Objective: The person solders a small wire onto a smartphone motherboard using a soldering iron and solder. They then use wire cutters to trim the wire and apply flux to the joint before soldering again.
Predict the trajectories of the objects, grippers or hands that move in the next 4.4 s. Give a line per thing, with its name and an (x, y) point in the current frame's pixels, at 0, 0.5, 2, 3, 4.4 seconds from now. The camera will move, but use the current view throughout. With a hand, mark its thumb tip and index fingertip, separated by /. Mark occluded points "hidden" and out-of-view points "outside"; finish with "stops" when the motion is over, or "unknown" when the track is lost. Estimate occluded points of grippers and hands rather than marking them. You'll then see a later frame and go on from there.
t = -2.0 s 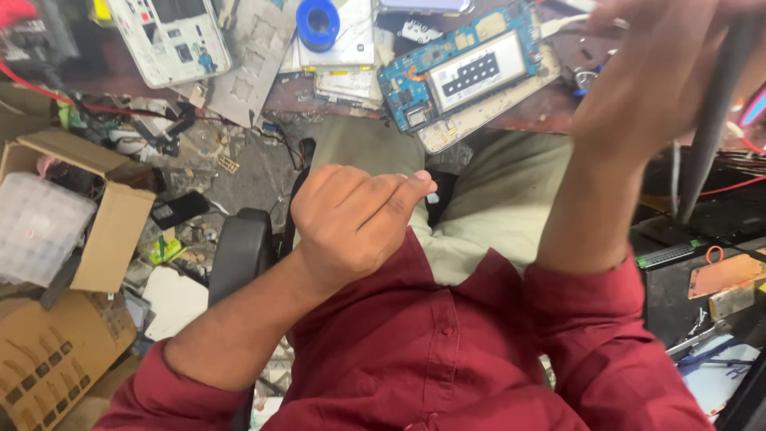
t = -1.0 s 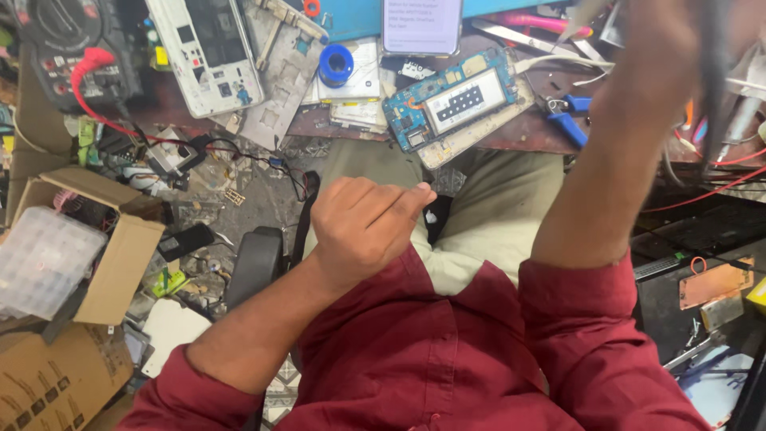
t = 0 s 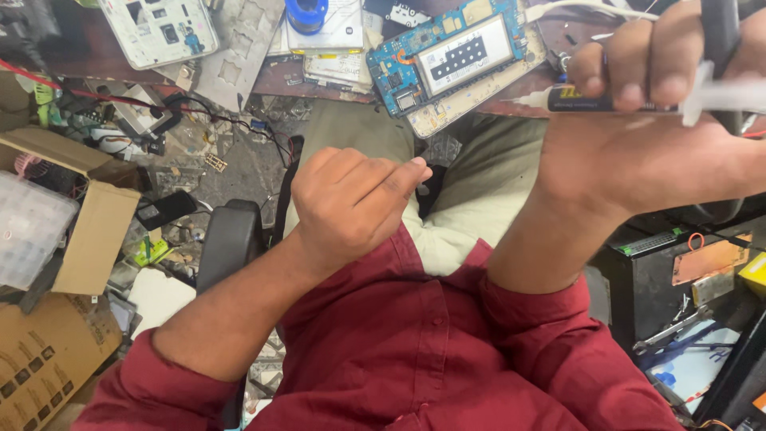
black soldering iron: (722, 54) hidden hidden hidden (757, 87)
flux syringe with dark label: (640, 98) (590, 169) (580, 195) (562, 190) outside
left hand: (417, 172)/(417, 170) (428, 183)/(417, 175) (420, 193)/(414, 183) (427, 199)/(422, 185) (416, 190)/(402, 185)
right hand: outside/(708, 91) (690, 171)/(644, 196) (583, 218)/(584, 215) (562, 201)/(584, 186) outside

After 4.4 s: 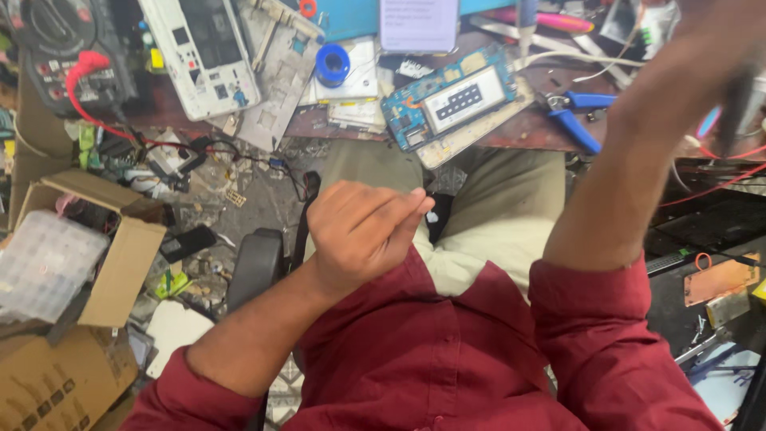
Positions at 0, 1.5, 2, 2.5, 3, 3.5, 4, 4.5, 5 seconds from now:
black soldering iron: (736, 102) (502, 165) (488, 176) (493, 186) (491, 188) (491, 186) (515, 173) (513, 169) (511, 166)
small dark spool of thin copper wire: hidden (349, 204) (359, 210) (361, 216) (362, 217) (363, 216) (364, 215) (382, 194) (384, 180)
left hand: (428, 202)/(416, 197) (391, 171)/(376, 166) (397, 184)/(380, 183) (402, 187)/(383, 186) (393, 190)/(388, 186) (403, 187)/(389, 183) (406, 186)/(391, 181) (408, 165)/(401, 157) (409, 153)/(401, 152)
right hand: outside (487, 173)/(495, 158) (489, 190)/(501, 178) (492, 199)/(506, 189) (488, 200)/(505, 190) (491, 198)/(506, 190) (533, 196)/(524, 172) (594, 181)/(562, 145) (502, 174)/(520, 153)

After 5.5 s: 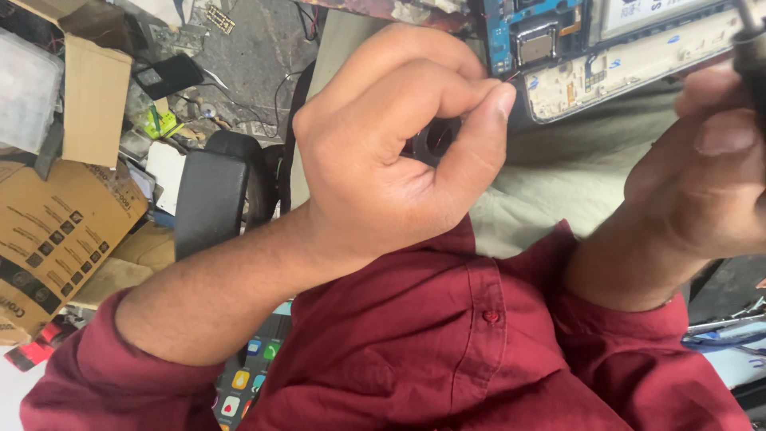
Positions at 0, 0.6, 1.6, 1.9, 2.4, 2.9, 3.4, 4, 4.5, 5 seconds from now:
black soldering iron: (753, 72) (751, 69) (762, 173) (753, 165) outside outside (697, 135) (659, 171) (705, 145) (666, 160)
left hand: (496, 89)/(475, 97) (499, 86)/(472, 104) (560, 243)/(565, 215) (559, 240)/(565, 210) (531, 191)/(529, 179) (492, 95)/(469, 98) (491, 90)/(468, 92) (477, 99)/(471, 94) stops
right hand: (688, 181)/(722, 125) (691, 185)/(710, 144) (579, 227)/(690, 245) (575, 209)/(686, 231) (640, 186)/(692, 172) (702, 147)/(764, 97) (656, 151)/(748, 108) (620, 171)/(690, 144) (640, 146)/(712, 138) (626, 176)/(689, 122)

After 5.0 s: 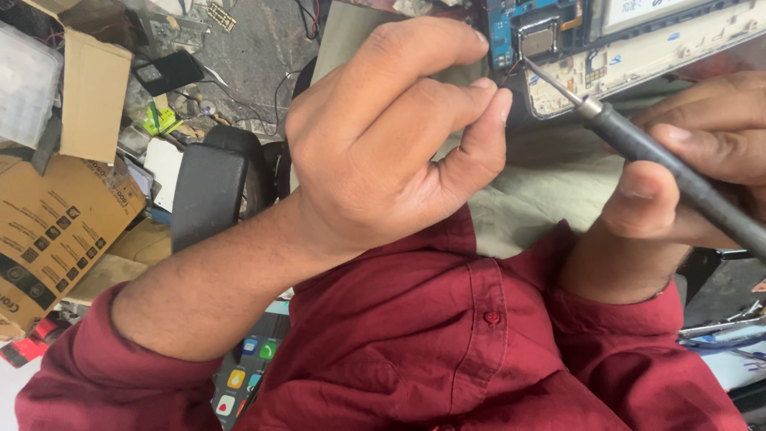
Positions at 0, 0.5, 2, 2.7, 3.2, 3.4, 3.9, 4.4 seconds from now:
black soldering iron: (658, 162) (662, 161) (654, 160) (662, 154) (661, 155) (660, 156) (697, 163) (749, 180)
left hand: (474, 101)/(469, 96) (476, 101)/(470, 95) (473, 99)/(468, 95) (476, 95)/(470, 96) (473, 100)/(468, 97) (470, 101)/(465, 98) (474, 99)/(462, 98) (464, 128)/(448, 136)
right hand: (620, 176)/(679, 125) (614, 197)/(678, 136) (619, 181)/(689, 132) (616, 178)/(692, 123) (617, 180)/(692, 129) (622, 175)/(697, 121) (654, 171)/(719, 124) (706, 170)/(765, 119)

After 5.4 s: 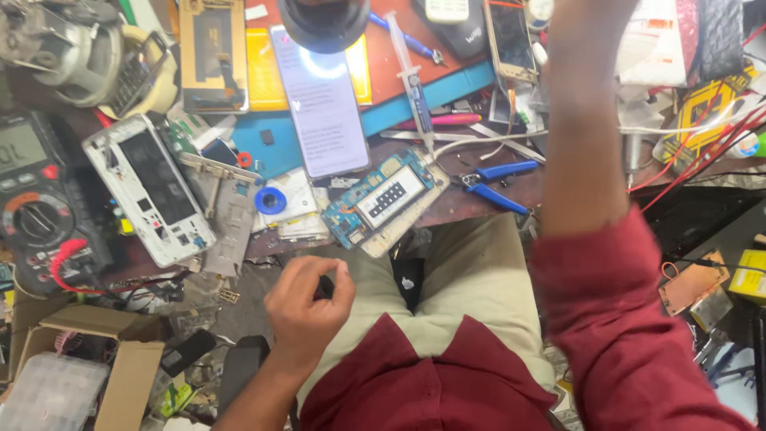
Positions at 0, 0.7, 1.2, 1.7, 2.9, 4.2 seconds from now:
blue-handled wire cutters: (491, 184) (491, 184) (491, 184) (507, 179) (419, 284) (381, 288)
small dark spool of thin copper wire: (324, 287) (311, 267) (319, 288) (315, 301) (309, 298) (313, 294)
left hand: (341, 264)/(332, 264) (327, 245)/(319, 243) (337, 266)/(329, 266) (334, 276)/(330, 278) stops

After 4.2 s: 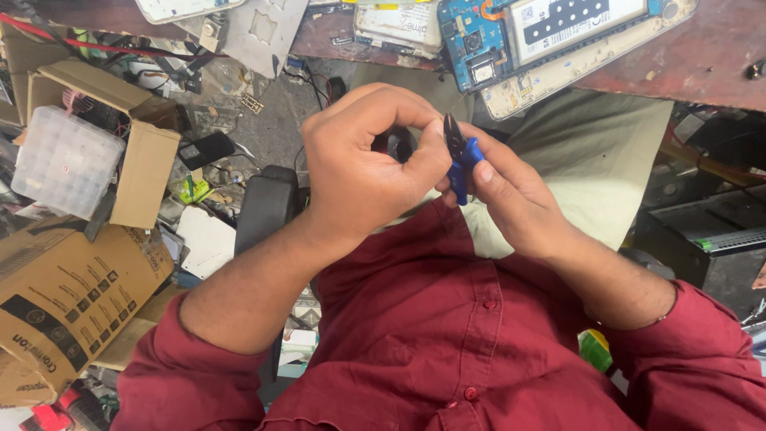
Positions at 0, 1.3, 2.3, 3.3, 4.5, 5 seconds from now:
blue-handled wire cutters: (461, 156) (465, 149) (469, 144) (432, 173) outside outside
small dark spool of thin copper wire: (394, 142) (396, 143) (398, 133) (365, 121) outside hidden
left hand: (433, 124)/(425, 127) (435, 123)/(420, 130) (439, 113)/(427, 118) (399, 87)/(393, 95) outside (450, 85)/(422, 63)
right hand: (483, 167)/(446, 128) (482, 167)/(452, 130) (487, 159)/(462, 125) (458, 193)/(423, 159) (745, 58)/outside unknown

